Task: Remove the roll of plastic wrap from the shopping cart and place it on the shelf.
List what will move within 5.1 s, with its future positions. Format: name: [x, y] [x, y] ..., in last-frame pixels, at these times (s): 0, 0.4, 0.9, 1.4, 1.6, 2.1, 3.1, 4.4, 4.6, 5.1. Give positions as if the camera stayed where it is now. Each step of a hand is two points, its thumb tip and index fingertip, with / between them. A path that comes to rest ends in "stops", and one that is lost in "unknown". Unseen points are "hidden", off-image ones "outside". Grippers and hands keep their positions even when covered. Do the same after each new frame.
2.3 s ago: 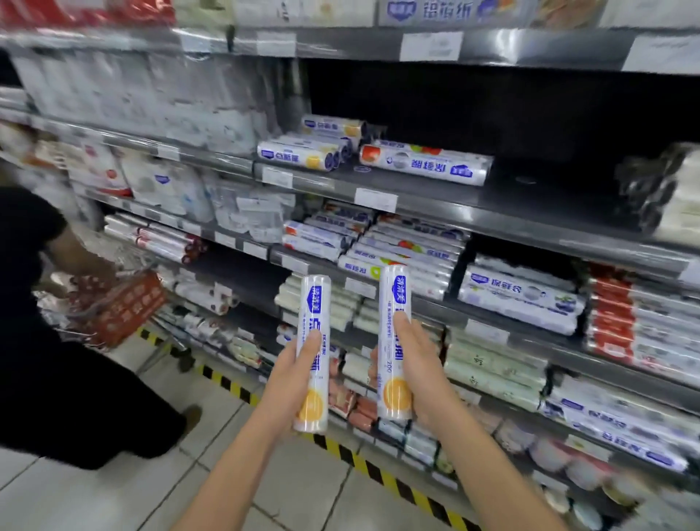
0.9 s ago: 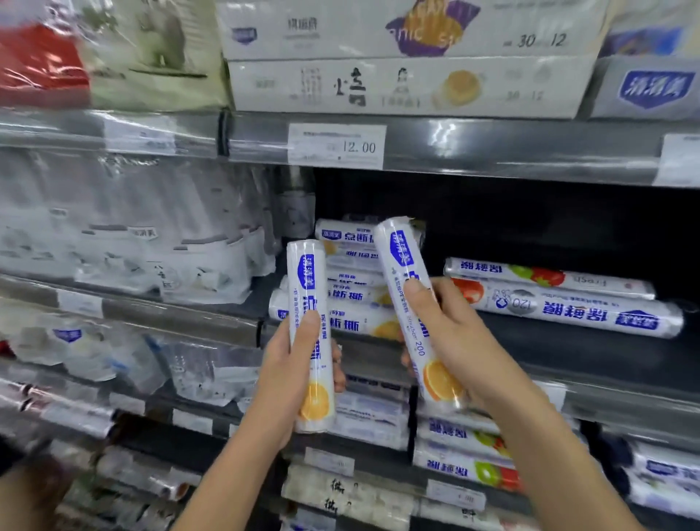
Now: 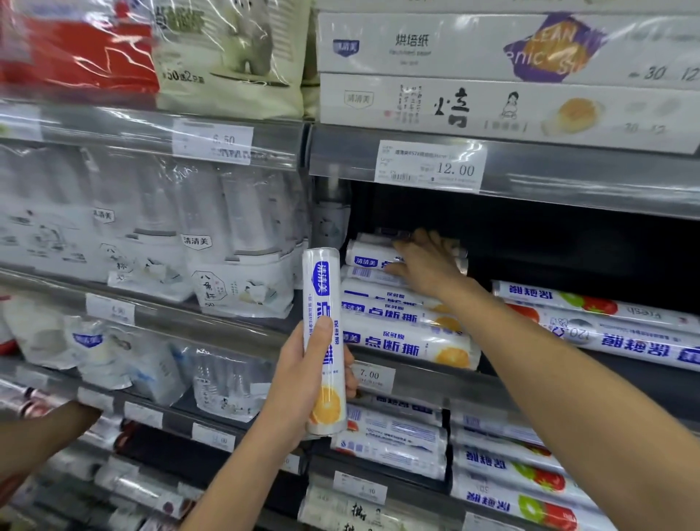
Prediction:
white plastic wrap roll with orange print: [324, 340] [326, 336] [343, 325] [399, 264] [399, 273] [401, 273] hidden hidden hidden hidden
left hand: [329, 318]/[341, 331] [320, 317]/[340, 321] [341, 319]/[365, 303] [343, 358]/[318, 325] [343, 358]/[317, 327] [335, 358]/[316, 324] outside outside unknown
right hand: [387, 266]/[396, 249] [380, 260]/[379, 249] [343, 339]/[350, 305] [404, 272]/[402, 246] [401, 277]/[400, 256] [411, 284]/[413, 256] outside unknown

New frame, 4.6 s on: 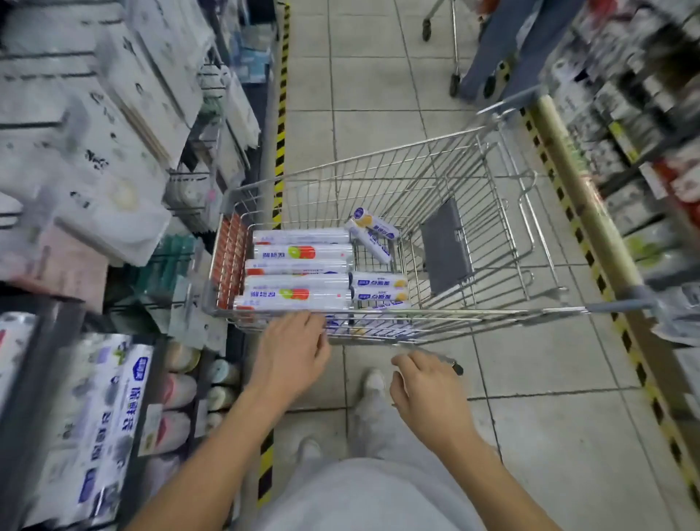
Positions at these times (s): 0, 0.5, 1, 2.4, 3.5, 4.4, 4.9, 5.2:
white plastic wrap roll with orange print: [380, 281] [380, 281] [370, 280] [321, 284] [293, 244] outside hidden hidden
white plastic wrap roll with orange print: [380, 297] [380, 297] [380, 297] [372, 298] [351, 210] outside hidden hidden
left hand: [321, 338]/[317, 337] [339, 281]/[336, 276] [329, 274]/[325, 280] [324, 268]/[327, 271] [294, 221]/[303, 238] outside unknown
right hand: [400, 379]/[399, 377] [405, 271]/[404, 269] [386, 272]/[375, 266] [381, 297]/[373, 287] [342, 191]/[336, 204] outside unknown

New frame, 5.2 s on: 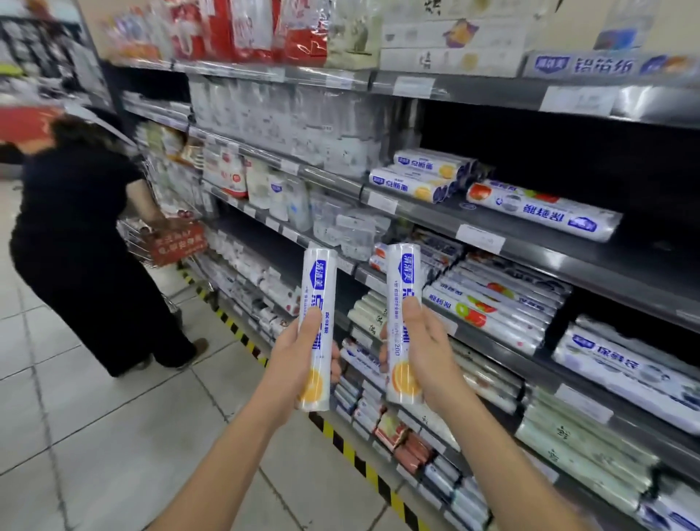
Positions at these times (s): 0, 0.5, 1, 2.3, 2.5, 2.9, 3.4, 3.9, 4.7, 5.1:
white plastic wrap roll with orange print: [316, 328] [324, 249] [345, 199] [350, 176] [350, 171] [355, 164] [397, 153] [407, 169] stops
white plastic wrap roll with orange print: [405, 323] [378, 235] [376, 186] [410, 163] [398, 153] [398, 153] hidden hidden hidden hidden
left hand: [317, 308]/[329, 332] [326, 229]/[334, 255] [345, 182]/[355, 208] [349, 163]/[360, 178] [349, 159]/[361, 169] [350, 156]/[373, 164] [370, 195]/[371, 184] [372, 197]/[371, 186] [346, 225]/[349, 220] [323, 307]/[324, 313]
right hand: [405, 299]/[389, 313] [381, 221]/[370, 238] [380, 177]/[376, 187] [406, 168]/[418, 154] [391, 153]/[403, 143] [347, 156]/[360, 150] [392, 157]/[400, 140] [403, 169]/[408, 154] [377, 210]/[381, 219] [344, 333]/[347, 344]

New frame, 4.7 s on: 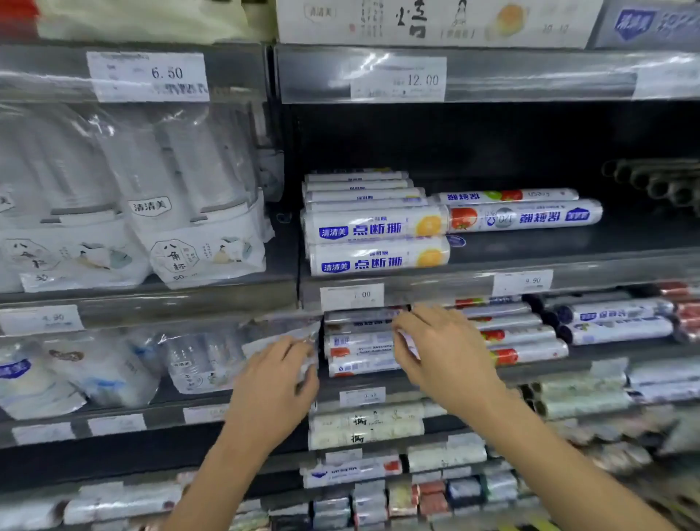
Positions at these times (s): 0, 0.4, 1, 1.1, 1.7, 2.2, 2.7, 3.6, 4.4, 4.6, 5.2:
left hand: [310, 371]/[309, 359] outside outside outside outside outside outside outside outside outside outside
right hand: [402, 331]/[402, 335] outside outside outside outside outside outside outside outside outside outside

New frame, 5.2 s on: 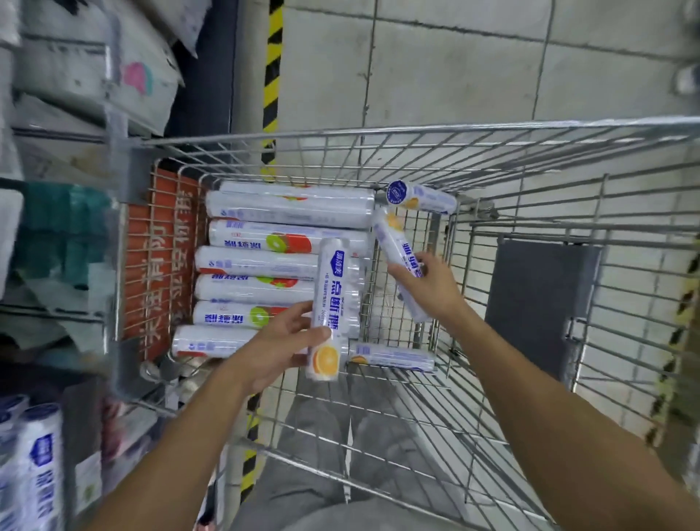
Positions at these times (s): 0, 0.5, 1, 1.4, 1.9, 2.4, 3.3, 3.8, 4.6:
white plastic wrap roll with orange print: [329, 309] [272, 353] outside outside outside outside outside hidden hidden
white plastic wrap roll with orange print: [401, 263] [373, 335] [289, 487] outside outside outside hidden hidden hidden
left hand: [332, 335]/[328, 307] [272, 406]/[280, 340] outside outside outside outside unknown
right hand: [389, 265]/[402, 264] [369, 384]/[380, 321] outside/[325, 472] outside outside outside unknown

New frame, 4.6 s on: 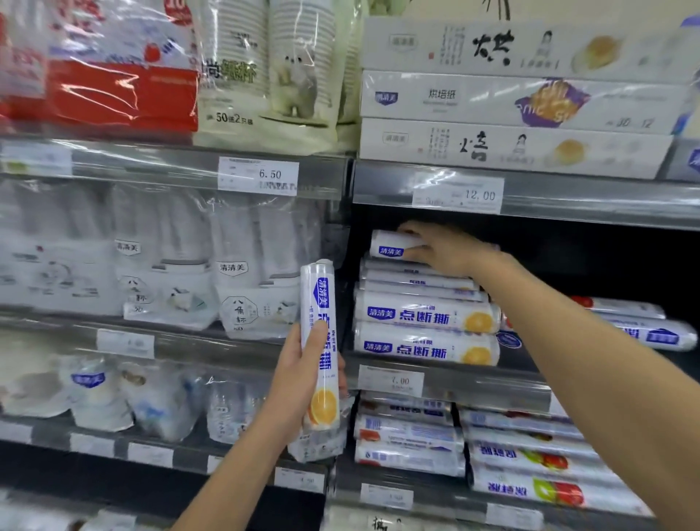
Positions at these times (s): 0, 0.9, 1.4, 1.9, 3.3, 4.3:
white plastic wrap roll with orange print: [319, 345] [325, 335] [326, 328] [357, 316] [415, 259] hidden
white plastic wrap roll with orange print: [429, 249] [414, 247] [415, 234] [415, 234] [415, 234] hidden
left hand: [326, 322]/[332, 322] [328, 315]/[335, 314] [329, 306]/[332, 300] [344, 312]/[353, 294] [367, 374]/[342, 341] outside
right hand: [402, 254]/[399, 231] [391, 249]/[389, 232] [360, 276]/[356, 262] [350, 323]/[353, 291] [416, 265]/[409, 242] outside

